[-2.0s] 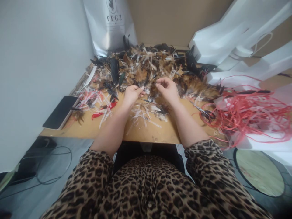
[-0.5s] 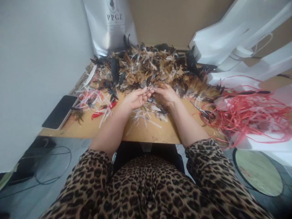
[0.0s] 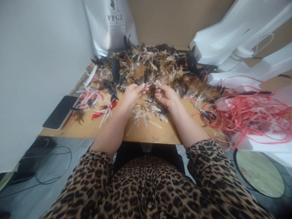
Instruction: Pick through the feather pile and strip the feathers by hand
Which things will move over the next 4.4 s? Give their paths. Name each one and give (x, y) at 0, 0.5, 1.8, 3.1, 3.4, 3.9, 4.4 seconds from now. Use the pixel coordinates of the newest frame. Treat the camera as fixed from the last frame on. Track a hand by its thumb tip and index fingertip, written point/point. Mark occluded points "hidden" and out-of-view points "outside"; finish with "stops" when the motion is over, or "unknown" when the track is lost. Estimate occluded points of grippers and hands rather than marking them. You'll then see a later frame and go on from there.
bunch of brown feathers: (142, 76) (143, 76) (144, 81) (147, 79) (148, 79) (151, 80) (145, 79)
left hand: (146, 84)/(145, 87) (146, 84)/(144, 86) (148, 87)/(148, 89) (151, 88)/(149, 92) (153, 89)/(149, 93) (153, 91)/(152, 94) (150, 88)/(148, 91)
right hand: (157, 83)/(158, 84) (157, 84)/(157, 84) (159, 81)/(160, 85) (151, 86)/(152, 88) (151, 87)/(153, 88) (151, 87)/(154, 91) (149, 90)/(150, 86)

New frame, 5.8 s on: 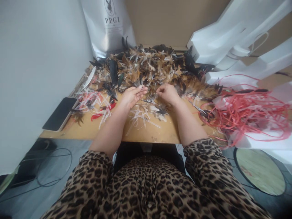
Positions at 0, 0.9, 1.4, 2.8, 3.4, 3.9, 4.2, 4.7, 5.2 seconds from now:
bunch of brown feathers: (137, 78) (143, 82) stops
left hand: (142, 86)/(143, 88) (147, 90)/(148, 90) (147, 90)/(148, 90) (148, 90)/(148, 91) (149, 90)/(148, 92) (147, 88)/(147, 90) (148, 89)/(148, 91) stops
right hand: (158, 93)/(157, 93) (151, 86)/(153, 87) (150, 85)/(153, 87) (151, 85)/(153, 87) (149, 87)/(152, 89) (152, 84)/(154, 89) (151, 86)/(154, 88) (150, 86)/(153, 89) (148, 87)/(151, 89)

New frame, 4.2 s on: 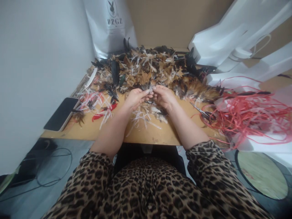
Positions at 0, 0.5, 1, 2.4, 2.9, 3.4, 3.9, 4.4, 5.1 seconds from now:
bunch of brown feathers: (146, 82) (145, 82) (144, 82) (149, 82) (152, 82) (145, 81) (143, 83) (133, 79) (131, 76)
left hand: (150, 91)/(150, 92) (150, 90)/(149, 93) (150, 89)/(148, 93) (151, 93)/(150, 97) (153, 94)/(152, 97) (150, 91)/(149, 93) (149, 92)/(149, 93) (140, 85)/(142, 86) (138, 84)/(141, 83)
right hand: (153, 88)/(155, 89) (151, 87)/(155, 90) (149, 89)/(152, 90) (149, 91)/(150, 90) (149, 89)/(151, 91) (148, 91)/(149, 87) (148, 95)/(148, 92) (144, 107)/(146, 106) (149, 106)/(149, 105)

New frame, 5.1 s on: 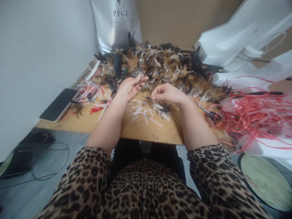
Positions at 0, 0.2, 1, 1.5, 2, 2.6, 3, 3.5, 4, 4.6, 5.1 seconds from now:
bunch of brown feathers: (134, 67) (135, 68) (136, 69) (142, 72) (148, 78) (146, 73) (146, 74) (149, 75) (140, 71) (138, 71) (143, 75)
small brown feather: hidden hidden (144, 112) (156, 83) (159, 77) hidden hidden hidden hidden hidden hidden
thin white tie strip: hidden hidden hidden hidden hidden hidden hidden hidden (142, 97) (142, 98) (153, 84)
left hand: (141, 76)/(144, 75) (141, 76)/(144, 76) (143, 77)/(146, 77) (148, 82)/(150, 82) (151, 89)/(153, 90) (150, 84)/(152, 85) (151, 85)/(152, 87) (152, 88)/(152, 91) (146, 80)/(145, 83) (144, 80)/(144, 83) (146, 84)/(148, 85)
right hand: (152, 99)/(151, 98) (149, 102)/(148, 102) (148, 118)/(149, 116) (157, 83)/(159, 85) (161, 74)/(164, 78) (153, 81)/(154, 84) (153, 81)/(155, 84) (151, 82)/(154, 86) (149, 91)/(151, 92) (147, 100)/(147, 101) (157, 86)/(158, 86)

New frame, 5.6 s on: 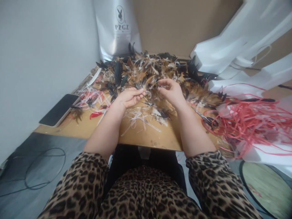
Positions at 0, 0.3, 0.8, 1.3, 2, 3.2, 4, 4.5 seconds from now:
bunch of brown feathers: (141, 82) (143, 83) (147, 84) (149, 88) (152, 94) (151, 86) (154, 84) (153, 89)
thin white tie strip: (149, 93) (148, 94) (149, 93) (147, 98) (150, 101) (146, 94) (149, 93) hidden
left hand: (144, 91)/(145, 91) (146, 92)/(146, 93) (149, 94)/(148, 97) (151, 98)/(146, 100) (153, 105)/(148, 107) (147, 95)/(147, 98) (152, 92)/(150, 96) (149, 100)/(147, 103)
right hand: (158, 90)/(158, 84) (148, 97)/(148, 98) (154, 91)/(153, 93) (152, 95)/(152, 97) (151, 97)/(149, 98) (149, 97)/(148, 100) (152, 92)/(153, 94) (150, 97)/(149, 99)

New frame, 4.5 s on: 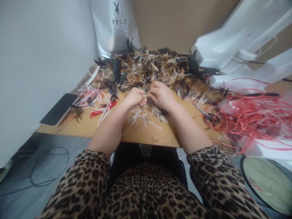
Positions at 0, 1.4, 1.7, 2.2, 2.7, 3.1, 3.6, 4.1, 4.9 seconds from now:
bunch of brown feathers: (153, 86) (155, 81) (154, 82) (152, 86) (153, 93) (152, 93) stops
left hand: (149, 97)/(147, 100) (153, 95)/(151, 96) (152, 88)/(151, 91) (152, 89)/(151, 93) (152, 96)/(151, 94) (152, 96)/(150, 96) (152, 96)/(150, 96) (149, 93)/(147, 92) (149, 95)/(149, 93)
right hand: (150, 94)/(149, 97) (155, 87)/(157, 88) (154, 89)/(155, 91) (150, 92)/(151, 93) (151, 92)/(154, 96) (151, 88)/(153, 91) (152, 92)/(152, 92) (151, 97)/(151, 97) (151, 94)/(149, 94)

